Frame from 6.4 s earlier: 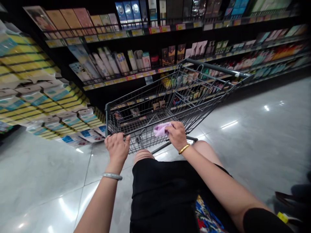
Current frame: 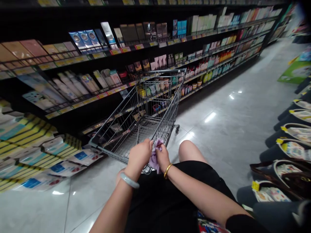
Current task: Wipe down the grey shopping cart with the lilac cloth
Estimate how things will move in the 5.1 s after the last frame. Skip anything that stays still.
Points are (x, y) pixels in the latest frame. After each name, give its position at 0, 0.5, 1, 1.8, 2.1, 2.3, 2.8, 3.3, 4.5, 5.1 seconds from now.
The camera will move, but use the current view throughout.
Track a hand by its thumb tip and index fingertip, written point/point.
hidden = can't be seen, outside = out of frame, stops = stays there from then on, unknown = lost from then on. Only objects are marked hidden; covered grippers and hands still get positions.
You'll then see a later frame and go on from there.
grey wire shopping cart: (146, 118) (147, 120) (150, 121) (153, 124) (156, 121) (155, 121) (157, 121) (158, 122) (139, 128) (130, 131)
lilac cloth: (155, 155) (160, 164) (168, 170) (165, 154) (162, 151) (147, 154) (165, 150) (173, 144) (149, 148) (139, 153)
left hand: (153, 142)/(148, 146) (158, 143)/(154, 146) (156, 151)/(152, 157) (162, 153)/(160, 156) (144, 149)/(140, 156) (145, 150)/(142, 157) (134, 151)/(130, 157) (142, 151)/(137, 158) (140, 162)/(141, 165) (136, 163)/(137, 169)
right hand: (156, 150)/(155, 146) (159, 153)/(160, 153) (168, 161)/(165, 154) (172, 158)/(167, 159) (168, 158)/(165, 157) (156, 158)/(153, 158) (170, 154)/(169, 154) (178, 149)/(176, 148) (152, 152)/(151, 151) (142, 163)/(140, 161)

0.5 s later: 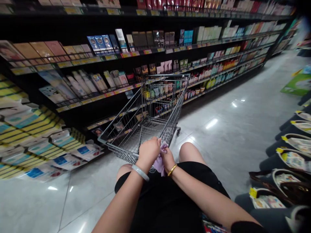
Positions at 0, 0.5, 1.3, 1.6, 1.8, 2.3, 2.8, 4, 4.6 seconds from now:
grey wire shopping cart: (151, 118) (154, 120) (156, 122) (159, 120) (158, 120) (160, 120) (161, 120) (143, 125) (135, 127)
lilac cloth: (160, 161) (168, 165) (166, 150) (163, 147) (149, 148) (167, 147) (174, 142) (151, 144) (142, 148)
left hand: (160, 140)/(156, 143) (158, 147)/(154, 153) (163, 149)/(161, 153) (147, 144)/(142, 152) (147, 146)/(143, 152) (137, 146)/(133, 151) (144, 146)/(140, 153) (143, 156)/(143, 160) (138, 156)/(139, 162)
right hand: (160, 150)/(161, 150) (168, 157)/(166, 151) (172, 154)/(168, 154) (169, 153)/(166, 153) (158, 152)/(155, 152) (171, 151)/(169, 151) (179, 146)/(177, 146) (154, 148)/(153, 147) (144, 157)/(142, 155)

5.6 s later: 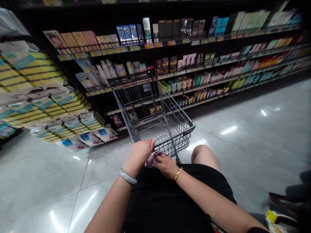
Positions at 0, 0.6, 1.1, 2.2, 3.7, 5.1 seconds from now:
lilac cloth: (153, 159) (170, 148) (174, 143) (182, 147) (173, 152) (153, 150)
left hand: (155, 141)/(151, 146) (168, 142)/(162, 146) (169, 141)/(162, 145) (170, 141)/(162, 145) (169, 139)/(168, 133) (144, 133)/(142, 139)
right hand: (154, 163)/(152, 163) (172, 148)/(168, 149) (177, 144)/(174, 144) (185, 143)/(184, 140) (168, 140)/(167, 136) (154, 152)/(151, 147)

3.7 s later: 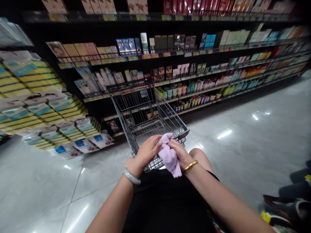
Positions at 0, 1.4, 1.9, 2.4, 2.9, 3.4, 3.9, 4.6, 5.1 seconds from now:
lilac cloth: (169, 155) (150, 155) (151, 156) (152, 154) (157, 148) (159, 141) (160, 142) (153, 166) hidden
left hand: (165, 142)/(165, 137) (141, 138)/(140, 144) (142, 139)/(141, 144) (143, 138)/(141, 144) (143, 137)/(141, 144) (143, 137)/(141, 143) (143, 137)/(141, 144) (148, 139)/(146, 145) (148, 141)/(146, 146)
right hand: (164, 144)/(163, 140) (151, 157)/(148, 152) (153, 158)/(150, 153) (155, 156)/(152, 151) (160, 149)/(157, 146) (162, 145)/(161, 141) (161, 146)/(161, 141) (154, 166)/(151, 161) (156, 159)/(152, 155)

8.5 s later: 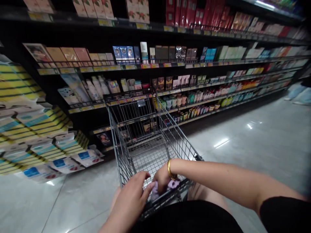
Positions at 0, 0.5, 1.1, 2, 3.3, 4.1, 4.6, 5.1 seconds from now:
grey wire shopping cart: (147, 148) (149, 153) (151, 162) (155, 160) (161, 159) stops
lilac cloth: (164, 188) (171, 189) (177, 199) (179, 211) (189, 207) (182, 217) (189, 227) outside
left hand: (151, 181)/(150, 179) (159, 188)/(152, 200) (167, 207)/(157, 220) (164, 211)/(160, 218) (163, 228)/(163, 227) (161, 229)/(160, 232) (161, 226)/(160, 229) (160, 226)/(160, 228)
right hand: (164, 197)/(158, 194) (167, 193)/(164, 191) (176, 205)/(173, 200) (184, 223)/(174, 207) (193, 229)/(182, 219) (186, 231)/(178, 231) outside outside/(193, 228)

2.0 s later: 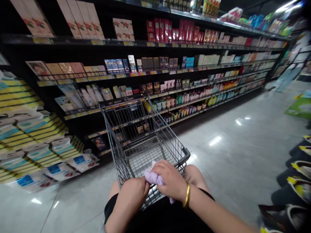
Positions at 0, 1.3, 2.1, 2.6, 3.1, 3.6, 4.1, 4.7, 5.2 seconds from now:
grey wire shopping cart: (140, 148) (144, 145) (142, 147) (142, 146) (143, 147) (142, 147) (143, 147) (147, 144) (149, 142)
lilac cloth: (155, 177) (162, 174) (158, 181) (162, 187) (165, 191) (154, 182) (156, 177) (166, 171) (169, 167)
left hand: (146, 181)/(144, 188) (144, 189)/(146, 191) (143, 191)/(143, 194) (143, 189)/(143, 192) (143, 189)/(143, 191) (144, 189)/(143, 194) (147, 186)/(146, 192) (153, 178)/(156, 176) (153, 169)/(153, 177)
right hand: (158, 184)/(152, 175) (164, 187)/(157, 180) (161, 189)/(154, 188) (165, 195)/(158, 196) (168, 195)/(163, 184) (157, 191)/(151, 186) (162, 184)/(156, 179) (171, 178)/(165, 175) (172, 175)/(166, 172)

